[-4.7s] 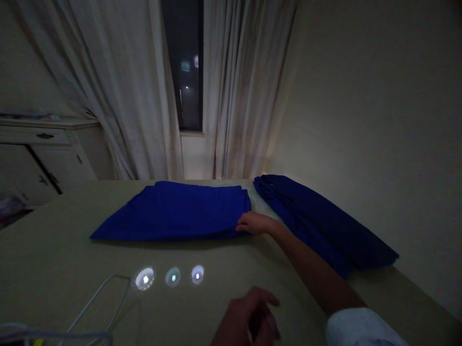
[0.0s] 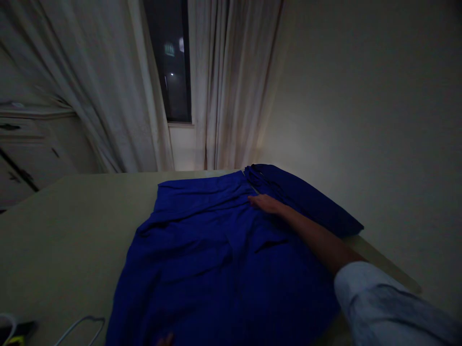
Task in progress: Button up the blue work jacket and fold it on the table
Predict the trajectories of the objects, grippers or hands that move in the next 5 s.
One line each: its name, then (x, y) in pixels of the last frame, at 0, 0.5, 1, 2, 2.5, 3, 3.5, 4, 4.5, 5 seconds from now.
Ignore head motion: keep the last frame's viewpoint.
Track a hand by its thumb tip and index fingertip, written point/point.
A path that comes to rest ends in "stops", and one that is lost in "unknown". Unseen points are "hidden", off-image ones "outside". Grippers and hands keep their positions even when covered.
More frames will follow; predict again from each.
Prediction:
blue work jacket with neon green stripes: (217, 255) (211, 248) (210, 243) (216, 241) (216, 236) (215, 234) (213, 236) (218, 241) (222, 243) (223, 239)
right hand: (247, 201)/(246, 202) (239, 192)/(243, 189) (150, 168)/(151, 152) (309, 175)/(314, 174) (213, 193)/(214, 190) (216, 173)/(213, 171) (205, 187)/(210, 183) (219, 233)/(215, 223) (228, 270)/(223, 257) (230, 252)/(231, 245)

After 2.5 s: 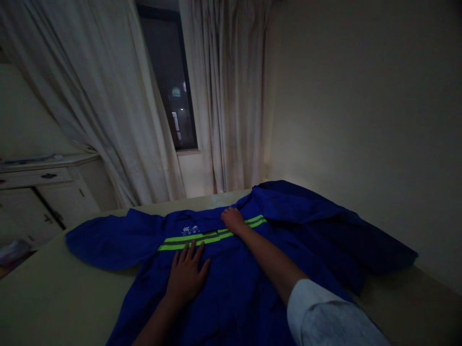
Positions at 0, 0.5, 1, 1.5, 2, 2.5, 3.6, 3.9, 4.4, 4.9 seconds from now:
blue work jacket with neon green stripes: (226, 274) (224, 272) (223, 274) (226, 283) (229, 287) (231, 282) (231, 285) (230, 286) (233, 286) (234, 291)
left hand: (208, 257)/(205, 241) (207, 259)/(204, 243) (207, 259)/(204, 243) (207, 260)/(205, 244) (215, 268)/(219, 265) (228, 286)/(239, 284) (233, 284)/(238, 282) (232, 280)/(236, 279) (234, 281)/(239, 279) (243, 293)/(240, 307)
right hand: (219, 221)/(221, 217) (220, 198)/(217, 197) (210, 215)/(215, 210) (225, 274)/(221, 260) (237, 332)/(230, 310) (240, 301)/(240, 291) (238, 289)/(237, 285) (237, 289)/(236, 288) (238, 284)/(244, 284) outside/(249, 325)

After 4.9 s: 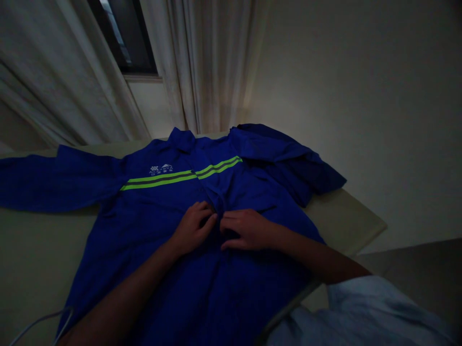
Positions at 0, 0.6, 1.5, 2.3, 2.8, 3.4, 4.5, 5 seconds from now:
left hand: (218, 216)/(214, 226) (221, 221)/(211, 233) (229, 215)/(234, 212) (207, 220)/(212, 206) (208, 217)/(211, 218) stops
right hand: (221, 250)/(222, 235) (225, 250)/(225, 248) (234, 229)/(238, 217) (223, 251)/(221, 231) (216, 227)/(219, 214) (217, 218)/(212, 218) (215, 215)/(216, 215) (214, 211)/(214, 211)

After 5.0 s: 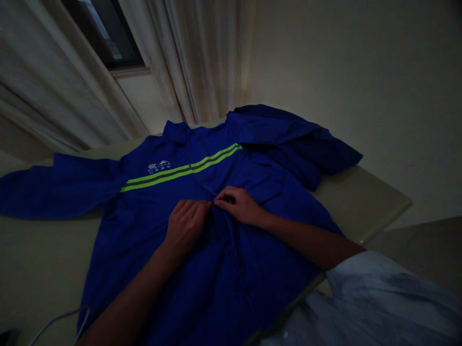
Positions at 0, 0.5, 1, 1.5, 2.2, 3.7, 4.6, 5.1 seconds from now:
left hand: (209, 207)/(210, 210) (209, 210)/(212, 213) (214, 212)/(214, 212) (211, 209)/(211, 210) (222, 246)/(225, 249) (221, 238)/(218, 244) (218, 245)/(225, 240) (224, 240)/(221, 248)
right hand: (214, 204)/(215, 204) (214, 204)/(217, 205) (214, 201)/(215, 202) (232, 255)/(235, 248) (239, 234)/(236, 241) (235, 243)/(232, 238) (236, 248)/(235, 241) (236, 246)/(231, 241)

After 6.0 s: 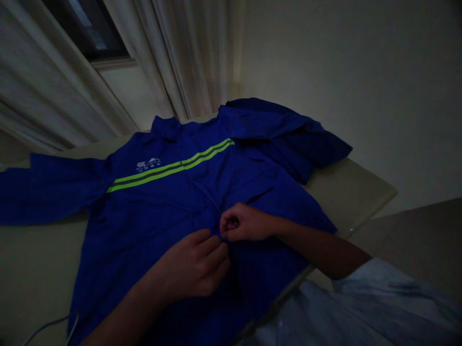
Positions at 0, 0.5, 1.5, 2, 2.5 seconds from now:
blue work jacket with neon green stripes: (202, 206) (203, 205) (193, 202) (188, 197) (187, 196)
left hand: (225, 258)/(217, 267) (217, 242)/(209, 246) (227, 244)/(220, 243) (238, 237)/(244, 233) (238, 237)/(237, 236)
right hand: (226, 239)/(223, 237) (225, 240)/(225, 238) (201, 179)/(203, 178) (176, 129)/(175, 117) (184, 135)/(183, 129)

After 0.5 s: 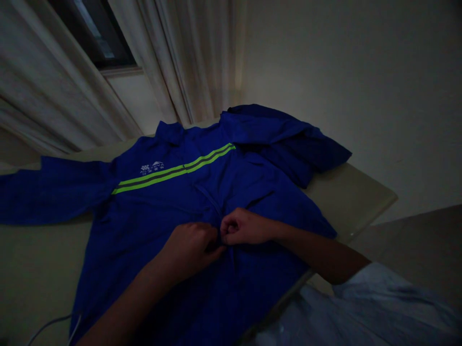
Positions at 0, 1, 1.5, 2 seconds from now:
blue work jacket with neon green stripes: (204, 208) (195, 205) (189, 200) (189, 199)
left hand: (218, 245)/(210, 249) (228, 247)/(220, 246) (238, 241)/(245, 237) (239, 240)/(237, 240)
right hand: (226, 243)/(226, 241) (203, 182)/(205, 181) (179, 134)/(178, 122) (187, 140)/(186, 134)

